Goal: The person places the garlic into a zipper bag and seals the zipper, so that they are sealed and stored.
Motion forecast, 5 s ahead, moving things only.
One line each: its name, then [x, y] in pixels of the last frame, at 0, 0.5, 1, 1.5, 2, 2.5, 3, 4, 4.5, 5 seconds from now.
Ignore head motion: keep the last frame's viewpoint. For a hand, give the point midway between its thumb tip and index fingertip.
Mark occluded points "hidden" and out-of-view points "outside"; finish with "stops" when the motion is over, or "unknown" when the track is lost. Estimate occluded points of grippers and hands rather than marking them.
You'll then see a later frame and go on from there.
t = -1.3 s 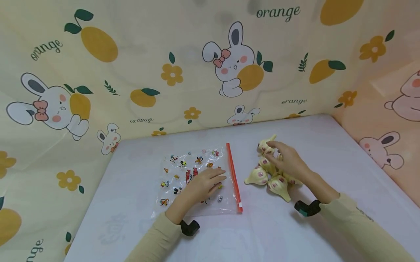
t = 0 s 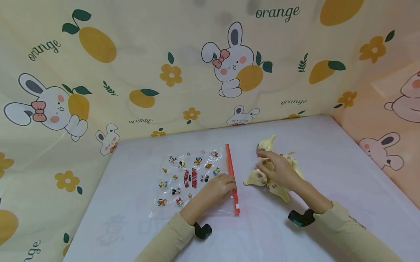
clear cartoon-printed zipper bag with red zipper: [194, 181] [192, 179] [191, 178] [191, 177] [193, 176] [192, 177] [193, 178] [200, 175] [203, 172] [204, 171]
left hand: [238, 187] [234, 182] [232, 178] [229, 177] [231, 176] [227, 166] [222, 164] [217, 156] [211, 153] [213, 152]
right hand: [260, 160] [253, 161] [245, 165] [237, 167] [236, 168] [235, 169] [237, 170] [244, 167] [247, 165] [251, 163]

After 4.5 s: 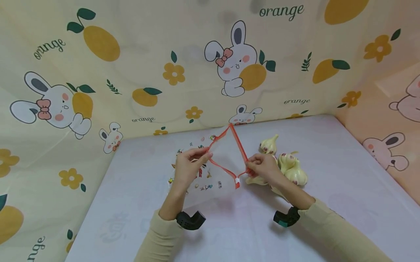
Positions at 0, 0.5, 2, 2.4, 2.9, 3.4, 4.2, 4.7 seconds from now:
garlic bulb: [296, 175] [296, 175] [296, 175] [296, 175] [296, 176] [296, 174] [293, 163] [279, 159]
right hand: [249, 164] [253, 162] [306, 166] [305, 174] [302, 176] [302, 174] [299, 163] [285, 158]

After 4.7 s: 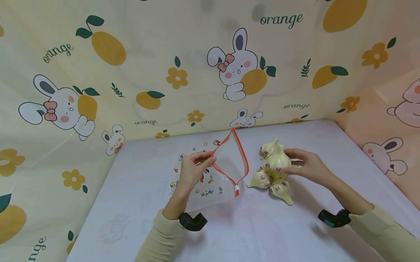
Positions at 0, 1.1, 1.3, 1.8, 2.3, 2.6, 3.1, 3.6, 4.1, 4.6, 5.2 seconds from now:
garlic bulb: [279, 161] [253, 157] [250, 156] [242, 159] [217, 171] stops
right hand: [285, 161] [259, 157] [255, 157] [247, 160] [249, 160] [255, 160] [273, 166] [285, 176] [288, 181] [285, 186] [284, 187]

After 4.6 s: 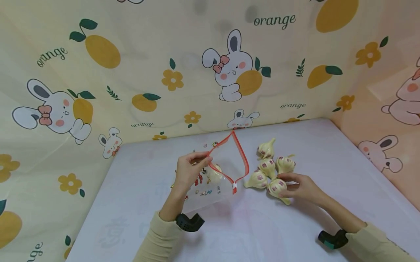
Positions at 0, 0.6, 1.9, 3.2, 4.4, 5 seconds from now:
garlic bulb: [278, 188] [278, 188] [269, 170] [251, 159] [234, 154] [231, 155]
right hand: [282, 186] [281, 186] [275, 170] [256, 158] [239, 153] [235, 154]

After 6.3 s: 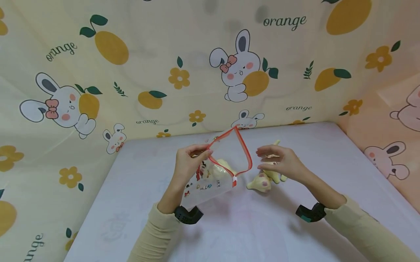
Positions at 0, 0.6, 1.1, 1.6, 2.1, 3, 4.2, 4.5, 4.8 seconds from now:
garlic bulb: [261, 183] [261, 183] [261, 183] [261, 183] [260, 183] [260, 188] [265, 175] [265, 172] [267, 168]
right hand: [261, 159] [268, 165] [268, 174] [267, 178] [266, 181] [265, 187] [270, 174] [271, 171] [272, 168]

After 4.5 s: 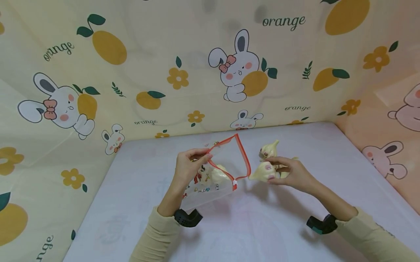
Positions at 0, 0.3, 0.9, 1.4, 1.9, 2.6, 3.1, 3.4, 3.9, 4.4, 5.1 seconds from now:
garlic bulb: [264, 172] [267, 168] [264, 162] [260, 160] [255, 159] [246, 160] [239, 157] [236, 157] [232, 164] stops
right hand: [270, 171] [272, 168] [270, 162] [265, 159] [260, 158] [251, 159] [243, 157] [240, 157] [235, 154] [249, 155] [255, 167]

